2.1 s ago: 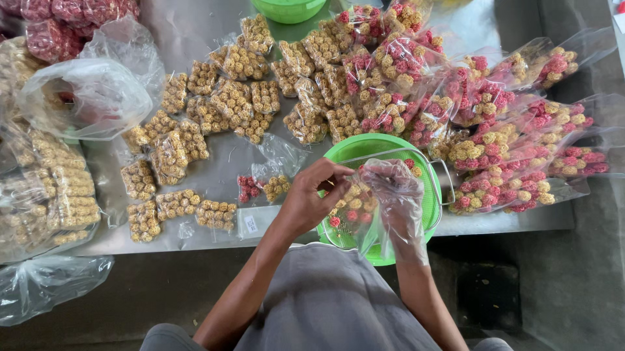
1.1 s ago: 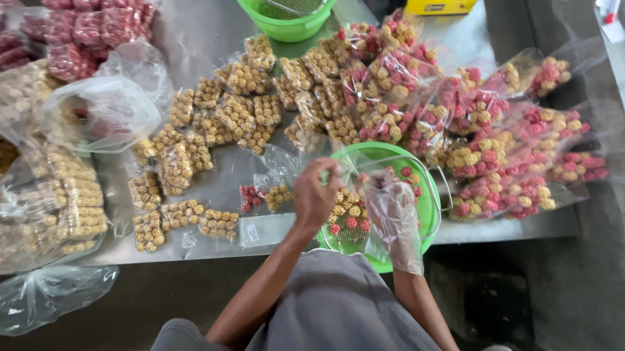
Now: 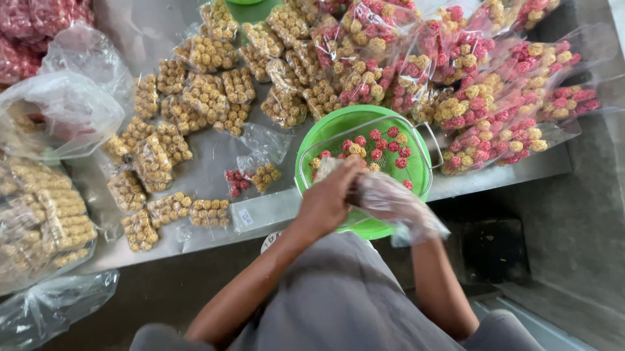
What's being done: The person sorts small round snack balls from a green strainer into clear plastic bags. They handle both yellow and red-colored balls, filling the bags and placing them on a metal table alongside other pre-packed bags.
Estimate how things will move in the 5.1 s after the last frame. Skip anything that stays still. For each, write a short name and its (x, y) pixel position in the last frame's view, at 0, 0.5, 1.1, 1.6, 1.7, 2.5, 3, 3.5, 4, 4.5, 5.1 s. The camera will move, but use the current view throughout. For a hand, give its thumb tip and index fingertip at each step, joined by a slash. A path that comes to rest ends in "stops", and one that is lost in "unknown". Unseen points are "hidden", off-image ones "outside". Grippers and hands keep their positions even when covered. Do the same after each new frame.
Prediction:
clear bag for mixed red and yellow snack balls: (337, 175) (334, 172) (338, 166) (342, 164) (341, 164) (340, 170) (338, 165) (336, 151) (333, 153) (347, 165) (346, 164)
left hand: (340, 197)/(360, 161) (328, 197)/(325, 147) (323, 197)/(325, 135) (331, 184)/(329, 135) (330, 185)/(328, 132) (330, 190)/(327, 135) (330, 174)/(330, 133) (324, 164)/(328, 110) (319, 163)/(320, 123) (335, 177)/(337, 126) (338, 187)/(335, 130)
right hand: (352, 199)/(347, 195) (343, 177)/(337, 151) (361, 166)/(367, 144) (391, 155)/(390, 145) (382, 166)/(394, 153) (364, 188)/(369, 176) (334, 175)/(340, 146) (322, 167)/(325, 156) (328, 199)/(329, 173) (345, 216)/(346, 185) (367, 184)/(368, 170)

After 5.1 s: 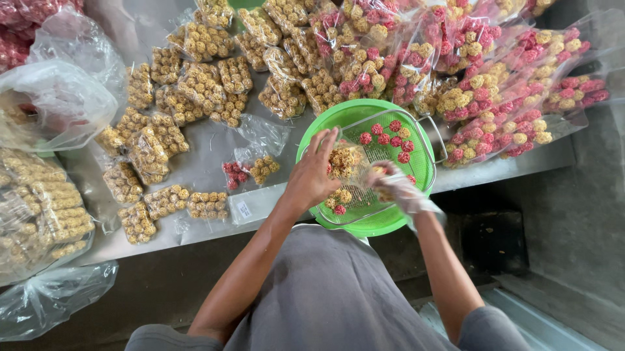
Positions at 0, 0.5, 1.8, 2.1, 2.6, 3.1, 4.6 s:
left hand: (338, 185)/(335, 126) (344, 184)/(339, 132) (319, 167)/(326, 129) (333, 198)/(326, 136) (337, 195)/(334, 133) (333, 180)/(339, 139) (334, 160)/(342, 123)
right hand: (368, 179)/(370, 165) (365, 152)/(364, 130) (336, 216)/(333, 193) (341, 213)/(335, 191) (382, 148)/(383, 122) (390, 143)/(399, 123) (404, 100)/(399, 108)

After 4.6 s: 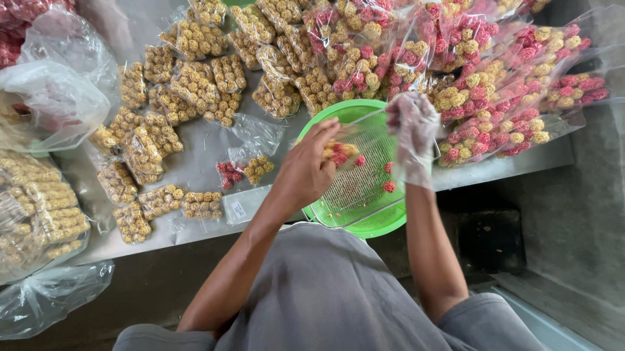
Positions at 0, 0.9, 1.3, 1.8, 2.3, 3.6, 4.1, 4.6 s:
clear bag for mixed red and yellow snack balls: (342, 153) (351, 178) (348, 174) (344, 173) (342, 173) (323, 20) outside (323, 2)
left hand: (328, 161)/(336, 124) (331, 185)/(344, 147) (329, 188)/(339, 149) (331, 184)/(334, 144) (317, 188)/(327, 146) (235, 194)/(236, 183) (219, 194)/(220, 186) (226, 189)/(227, 190)
right hand: (399, 101)/(394, 109) (385, 179)/(386, 172) (377, 169)/(379, 161) (371, 161)/(373, 152) (373, 179)/(375, 176) outside/(320, 9) (328, 13)/(328, 13) (276, 117)/(274, 116)

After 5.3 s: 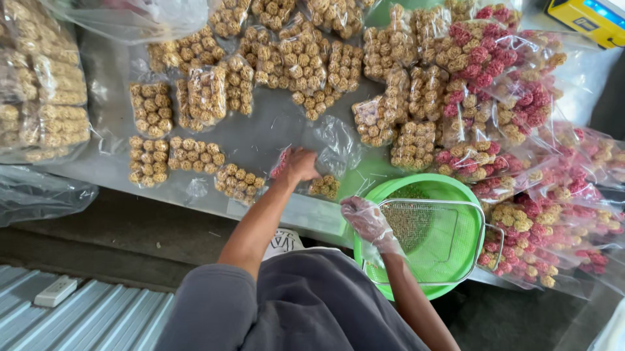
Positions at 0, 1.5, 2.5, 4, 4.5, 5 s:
small clear packet of a few red balls: (282, 163) (385, 238) (429, 258) (425, 263) (358, 194) (308, 134)
small clear packet of a few yellow balls: (324, 185) (401, 220) (436, 265) (418, 261) (358, 195) (313, 139)
left hand: (312, 175)/(311, 166) (401, 210)/(398, 208) (428, 263)/(419, 254) (406, 274)/(400, 262) (316, 214)/(315, 215) (276, 184)/(258, 168)
right hand: (343, 209)/(342, 205) (403, 244)/(429, 220) (438, 293)/(439, 288) (438, 268)/(436, 260) (375, 200)/(377, 192) (319, 135)/(318, 129)

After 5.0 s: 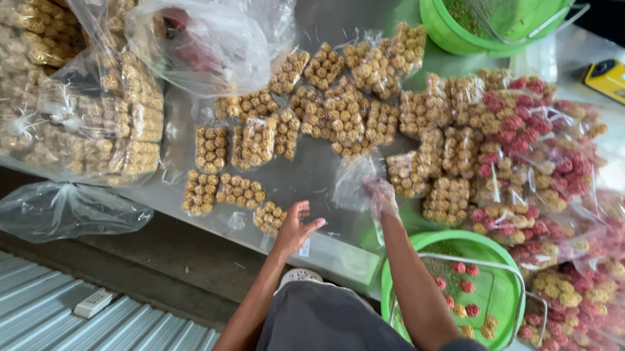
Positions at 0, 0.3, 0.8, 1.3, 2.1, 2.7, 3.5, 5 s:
small clear packet of a few red balls: (356, 180) (305, 140) hidden hidden hidden hidden hidden hidden
small clear packet of a few yellow balls: (358, 185) (307, 145) hidden hidden hidden hidden hidden hidden
full packet of yellow snack balls: (254, 142) (254, 142) (254, 142) (254, 142) (311, 146) (417, 281) (427, 343) outside
packet of yellow snack balls: (286, 134) (286, 134) (286, 134) (286, 134) (274, 157) (301, 188) stops
large translucent white plastic bag: (210, 44) (210, 44) (231, 40) (235, 42) (229, 40) stops
left hand: (324, 222)/(308, 205) (301, 160)/(288, 145) (226, 68)/(206, 69) (216, 36)/(199, 31) (263, 154)/(263, 157) (415, 299)/(410, 294) outside outside
right hand: (367, 183)/(366, 177) (319, 146)/(319, 140) (245, 69)/(247, 67) (296, 89)/(308, 73) (316, 153)/(319, 145) (425, 312)/(422, 293) outside outside

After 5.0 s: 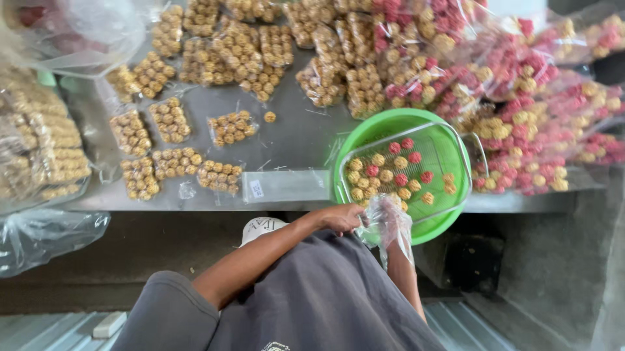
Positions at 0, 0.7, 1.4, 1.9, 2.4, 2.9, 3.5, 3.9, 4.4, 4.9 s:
full packet of yellow snack balls: (376, 222) (124, 77) hidden hidden hidden hidden hidden hidden hidden hidden
large translucent white plastic bag: (73, 34) (73, 34) (96, 40) (69, 27) stops
stacked packets of red snack balls: hidden hidden outside outside outside outside (221, 30) (291, 134) (295, 133) (350, 200)
single packet of red snack balls: hidden hidden hidden hidden hidden outside (181, 24) (282, 137) (289, 142) (279, 134)
left hand: (357, 225)/(367, 224) (135, 107)/(121, 96) (131, 85)/(134, 83) outside outside outside (207, 31)/outside (283, 117)/(275, 115) (281, 119)/(284, 126) (345, 201)/(361, 178)
right hand: (389, 198)/(383, 200) (366, 145)/(366, 146) (212, 40)/(218, 39) outside outside outside (192, 0)/outside (290, 108)/(280, 111) (298, 115)/(299, 114) (369, 172)/(343, 179)

